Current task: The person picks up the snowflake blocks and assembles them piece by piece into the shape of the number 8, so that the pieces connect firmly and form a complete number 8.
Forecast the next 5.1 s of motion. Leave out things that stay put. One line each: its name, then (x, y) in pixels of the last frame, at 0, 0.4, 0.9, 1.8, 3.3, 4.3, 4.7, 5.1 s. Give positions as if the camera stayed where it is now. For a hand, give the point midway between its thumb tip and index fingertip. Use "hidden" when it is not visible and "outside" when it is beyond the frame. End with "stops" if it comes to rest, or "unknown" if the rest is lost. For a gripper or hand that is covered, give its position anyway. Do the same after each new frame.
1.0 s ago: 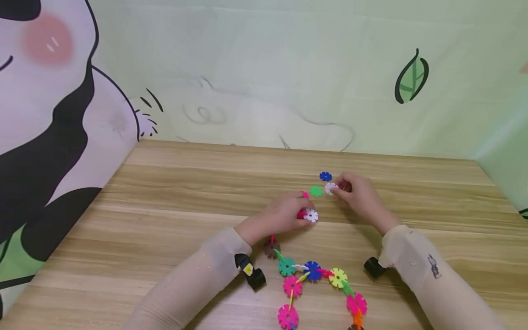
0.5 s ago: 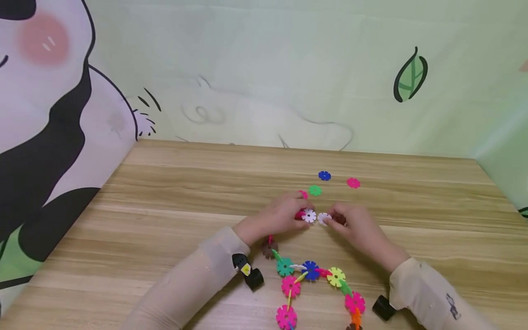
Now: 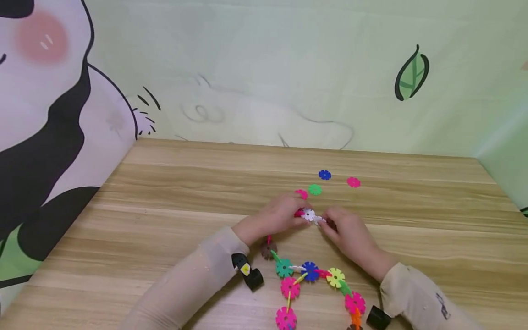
multicolored snowflake block assembly: (309, 271) (311, 273) (312, 276) (311, 259) (306, 258) (306, 258) (309, 262) (310, 262)
white snowflake block: (319, 219) (320, 220) (317, 219) (308, 209) (302, 212) stops
green snowflake block: (315, 190) (315, 190) (315, 190) (315, 190) (316, 187) (312, 216) stops
left hand: (305, 213) (305, 213) (306, 217) (296, 205) stops
right hand: (314, 219) (314, 220) (310, 218) (305, 210) (312, 187) (308, 211) stops

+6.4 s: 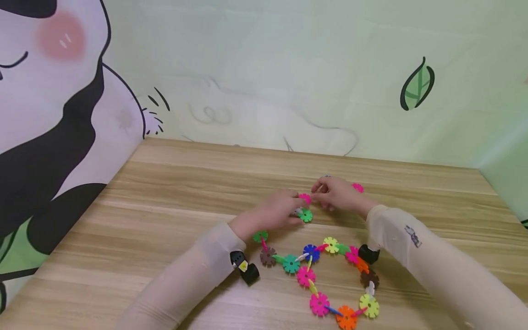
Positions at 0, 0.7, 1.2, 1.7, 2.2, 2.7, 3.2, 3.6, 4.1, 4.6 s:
green snowflake block: (306, 215) (304, 216) (304, 216) (304, 214) (304, 212) (304, 211) (302, 210) (301, 210) (299, 208) (293, 204)
pink snowflake block: (305, 199) (305, 197) (306, 198) (313, 194) (316, 215) (312, 217) (309, 214) (309, 213) (307, 212) (302, 210)
left hand: (300, 212) (299, 213) (299, 213) (298, 211) (299, 209) (299, 209) (296, 210) (296, 211) (295, 209) (288, 205)
right hand: (305, 194) (299, 195) (298, 197) (307, 196) (312, 214) (308, 217) (304, 217) (304, 214) (303, 214) (327, 235)

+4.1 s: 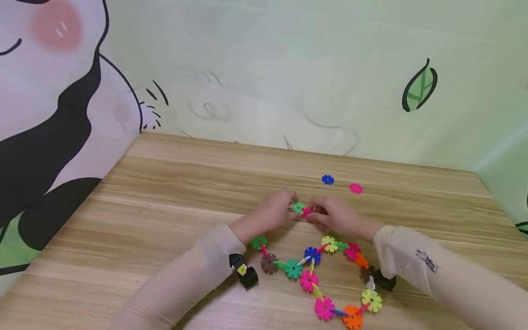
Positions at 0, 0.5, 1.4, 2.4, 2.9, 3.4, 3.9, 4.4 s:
multicolored snowflake block assembly: (313, 256) (312, 251) (315, 249) (315, 248) (315, 249) (315, 248) (316, 247) (319, 242)
green snowflake block: (298, 207) (292, 203) (291, 214) (290, 212) (289, 212) (286, 207) (285, 203) (284, 201)
pink snowflake block: (307, 212) (302, 209) (301, 222) (299, 220) (298, 220) (296, 214) (296, 209) (295, 206)
pink snowflake block: (356, 188) (356, 188) (357, 191) (357, 186) (340, 191) (308, 212) (306, 210) (304, 206)
right hand: (302, 213) (327, 235) (340, 195) (346, 184) (331, 186) (304, 204) (303, 203) (301, 199)

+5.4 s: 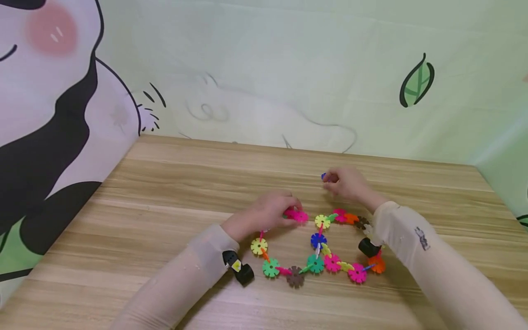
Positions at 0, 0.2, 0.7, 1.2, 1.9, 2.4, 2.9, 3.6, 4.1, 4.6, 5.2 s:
blue snowflake block: (324, 177) (327, 177) (325, 176) (326, 175) (315, 184) (306, 214) stops
right hand: (316, 184) (324, 176) (319, 175) (319, 176) (312, 185) (303, 211) stops

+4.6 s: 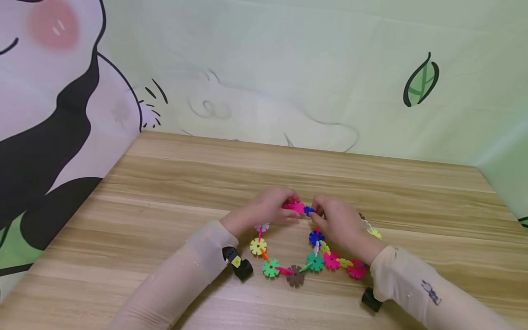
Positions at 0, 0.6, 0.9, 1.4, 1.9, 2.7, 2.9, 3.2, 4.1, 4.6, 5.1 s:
pink snowflake block: (298, 208) (297, 208) (297, 207) (295, 208) (296, 212) (299, 219) (298, 220) (297, 222) (298, 224) hidden hidden
blue snowflake block: (309, 211) (306, 210) (305, 209) (304, 212) (306, 217) (310, 226) stops
left hand: (293, 207) (294, 207) (293, 208) (291, 208) (297, 211) (300, 221) stops
right hand: (306, 212) (303, 212) (301, 210) (305, 209) (309, 229) (314, 227) (312, 226) (311, 226) (314, 224) (311, 226) (310, 225)

